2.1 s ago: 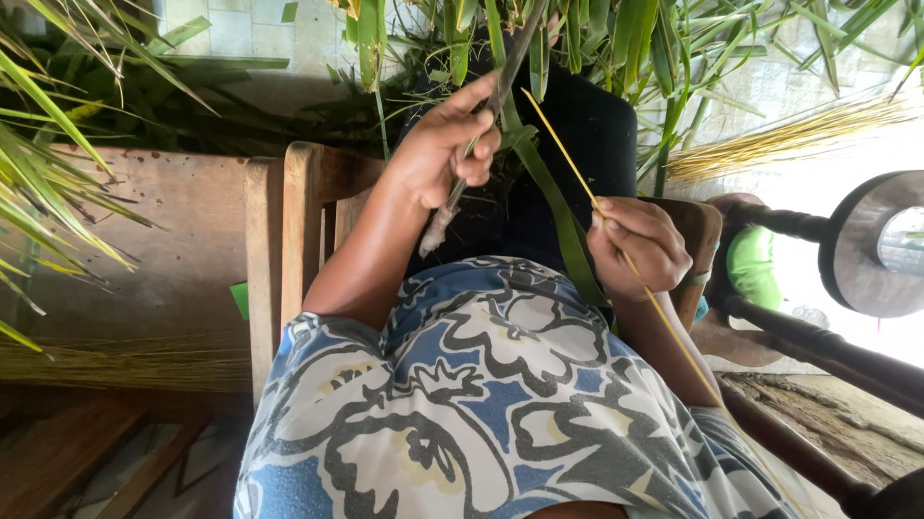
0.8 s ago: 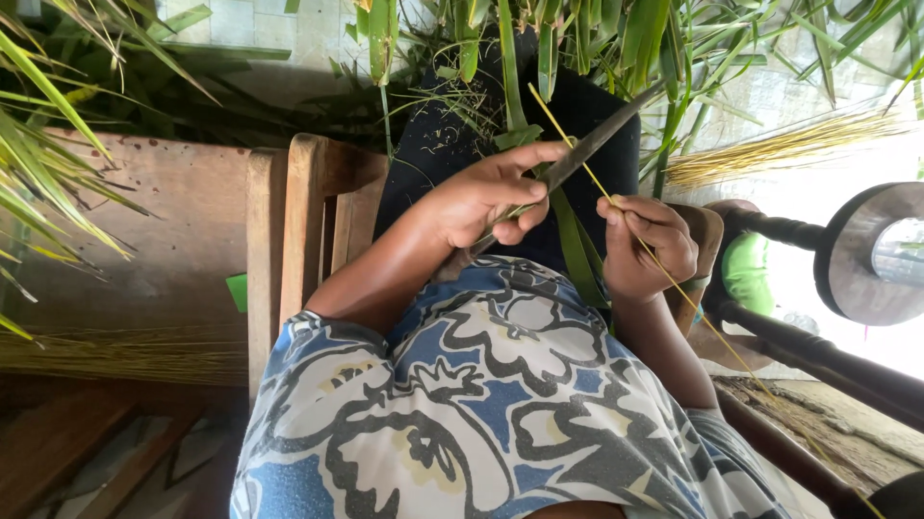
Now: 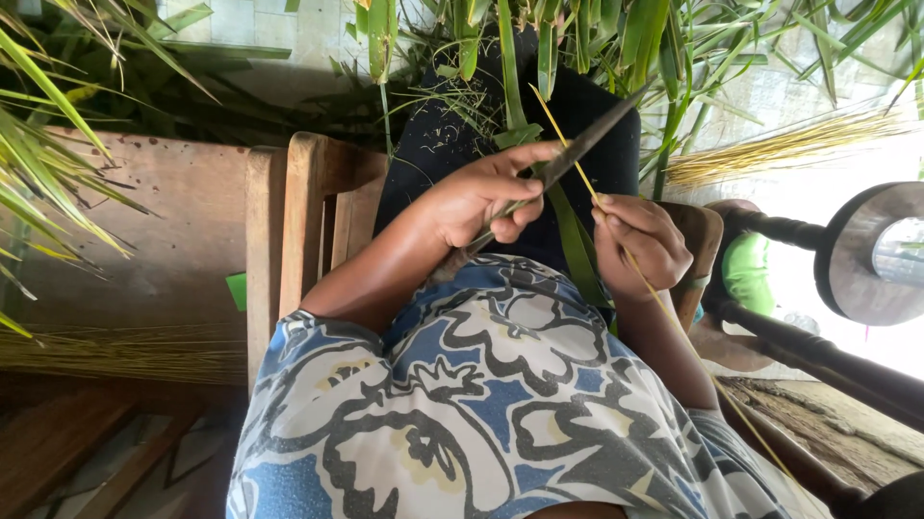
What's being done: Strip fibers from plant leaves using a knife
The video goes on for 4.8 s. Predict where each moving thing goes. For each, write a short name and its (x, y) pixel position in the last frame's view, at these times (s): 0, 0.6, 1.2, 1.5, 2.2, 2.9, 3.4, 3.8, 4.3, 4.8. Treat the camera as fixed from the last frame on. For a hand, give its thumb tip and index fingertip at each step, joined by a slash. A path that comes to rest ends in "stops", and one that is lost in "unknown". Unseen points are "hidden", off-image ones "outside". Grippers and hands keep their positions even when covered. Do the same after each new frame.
long metal knife: (546, 176) (489, 142) (508, 131) (499, 144) (538, 153) (568, 200) (489, 117) (550, 183) (575, 198) (476, 115)
thin yellow leaf midrib: (632, 259) (622, 264) (632, 264) (640, 258) (641, 261) (649, 265) (661, 251) (639, 228) (631, 216) (646, 217)
left hand: (535, 190)/(566, 148) (500, 131)/(515, 95) (500, 139)/(522, 105) (505, 143)/(520, 107) (526, 169)/(549, 126) (559, 213)/(585, 177) (493, 117)/(508, 75) (548, 188)/(570, 150) (565, 217)/(595, 185) (481, 113)/(493, 69)
right hand: (589, 205)/(602, 219) (589, 209)/(599, 228) (583, 203)/(597, 225) (594, 199)/(607, 218) (599, 197)/(602, 220) (598, 195)/(603, 215) (620, 201)/(627, 220) (600, 198)/(614, 207) (613, 201)/(621, 209) (627, 204)/(636, 212)

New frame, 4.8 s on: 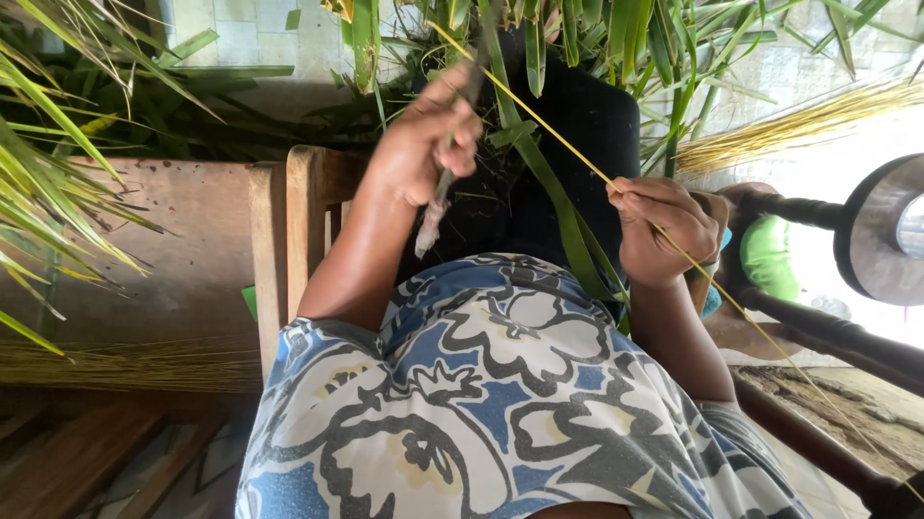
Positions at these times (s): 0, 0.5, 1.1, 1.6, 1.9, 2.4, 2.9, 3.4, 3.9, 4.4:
long metal knife: (462, 115) (574, 203) (581, 202) (584, 205) (522, 143) (590, 210) (506, 120) (500, 124) (508, 133) (547, 143)
thin yellow leaf midrib: (635, 206) (628, 213) (623, 215) (624, 215) (632, 211) (634, 206) (632, 206) (644, 186) (650, 166) (634, 173)
left hand: (466, 113)/(475, 69) (567, 218)/(596, 169) (568, 220)/(599, 170) (567, 225)/(602, 177) (521, 157)/(537, 106) (574, 231)/(610, 173) (502, 141)/(518, 87) (501, 137)/(511, 81) (514, 151)/(529, 116) (545, 155)/(561, 98)
right hand: (615, 193)/(625, 201) (599, 184)/(610, 197) (597, 186)/(604, 202) (601, 188)/(608, 203) (617, 203)/(626, 214) (615, 194)/(637, 202) (620, 200)/(640, 211) (641, 186)/(661, 196) (653, 173)/(666, 180) (634, 181)/(650, 181)

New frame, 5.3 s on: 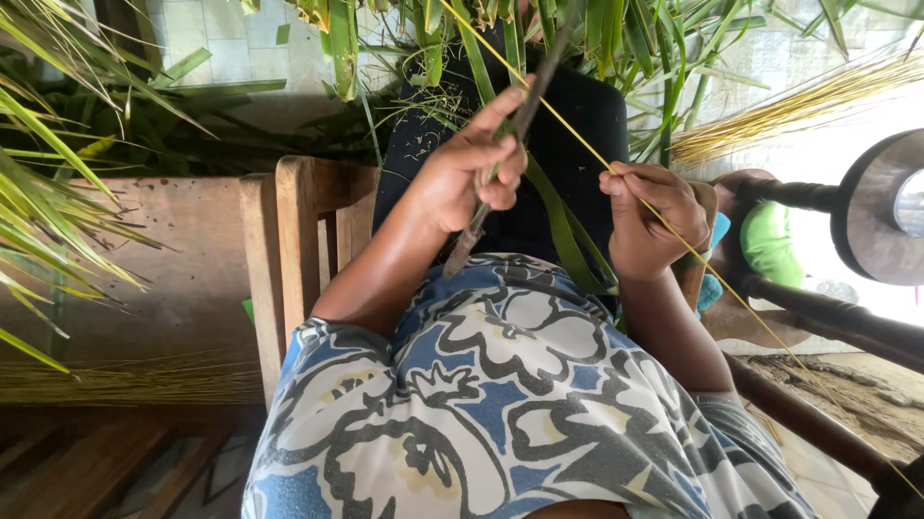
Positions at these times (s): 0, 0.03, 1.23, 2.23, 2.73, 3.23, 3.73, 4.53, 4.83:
long metal knife: (517, 127) (516, 126) (577, 194) (456, 114) (558, 168) (572, 192) (581, 193) (490, 130) (538, 177)
thin yellow leaf midrib: (609, 170) (610, 170) (601, 172) (633, 134) (610, 168) (621, 181) (593, 150) (619, 204) (645, 230)
left hand: (512, 152)/(530, 91) (510, 147)/(526, 88) (564, 212)/(595, 158) (457, 105)/(455, 66) (547, 192)/(569, 125) (554, 221)/(573, 159) (563, 211)/(595, 146) (490, 155)/(494, 142) (527, 209)/(538, 198)
right hand: (611, 173)/(627, 181) (611, 174)/(626, 181) (596, 179)/(617, 180) (686, 170)/(695, 175) (645, 189)/(648, 186) (659, 187)/(653, 184) (618, 180)/(630, 179) (887, 298)/(866, 267) (775, 166)/(791, 128)

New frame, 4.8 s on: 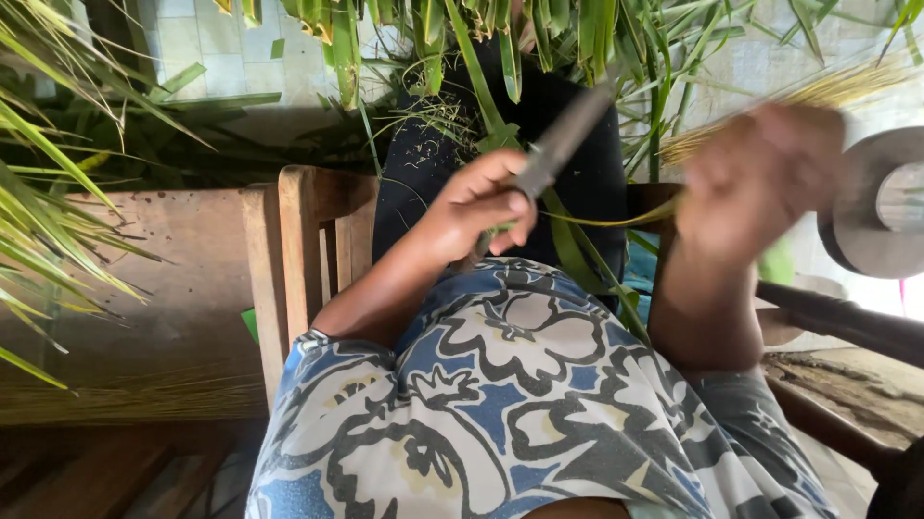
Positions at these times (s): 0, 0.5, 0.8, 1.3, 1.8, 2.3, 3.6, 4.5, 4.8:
long metal knife: (537, 173) (538, 159) (548, 157) (489, 115) (545, 151) (536, 146) (576, 192) (571, 148) (570, 143)
thin yellow leaf midrib: (642, 219) (554, 92) (552, 108) (573, 133) (572, 135) (576, 139) (779, 154) (669, 179) (641, 146)
long green leaf strip: (559, 223) (559, 223) (569, 194) (585, 151) (578, 144) (586, 149) (592, 183) stops
left hand: (527, 205)/(538, 193) (534, 181)/(539, 94) (535, 182)/(557, 112) (484, 135)/(491, 71) (530, 179)/(549, 115) (521, 174)/(542, 109) (560, 212)/(594, 178) (566, 191)/(579, 139) (568, 184)/(579, 133)
right hand: (762, 153)/(776, 117) (565, 130)/(570, 105) (576, 130)/(574, 132) (607, 163)/(607, 158) (604, 156)/(595, 149) (620, 168)/(619, 160) outside (882, 293)/(893, 289) (647, 142)/(633, 132)

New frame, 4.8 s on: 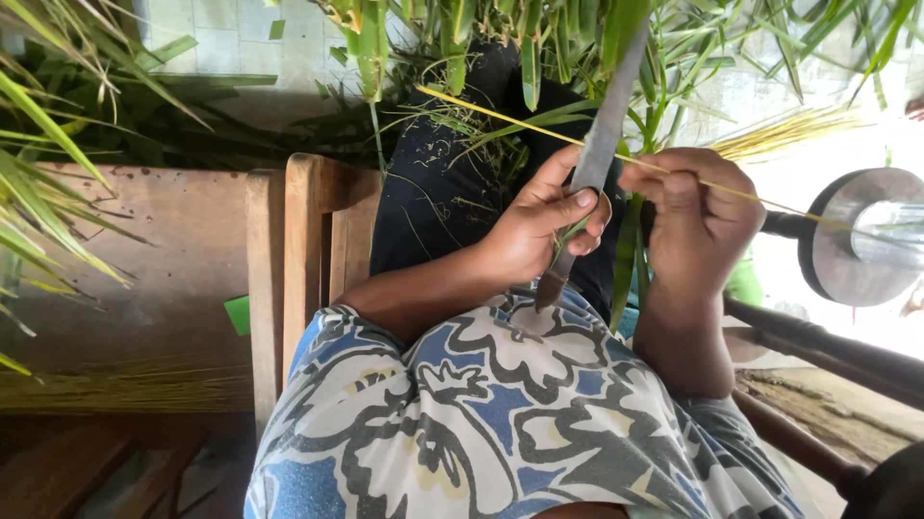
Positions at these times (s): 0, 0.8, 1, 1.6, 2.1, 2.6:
long metal knife: (595, 161) (570, 161) (514, 133) (590, 184) (589, 194) (542, 146)
left hand: (590, 202)/(604, 152) (556, 194)/(572, 117) (515, 146)/(519, 85) (574, 210)/(606, 151) (570, 219)/(607, 156) (535, 168)/(560, 111)
right hand: (680, 170)/(663, 157) (673, 164)/(662, 159) (705, 165)/(694, 164) (653, 159)/(650, 154) (654, 170)/(656, 170) (694, 185)/(687, 198)

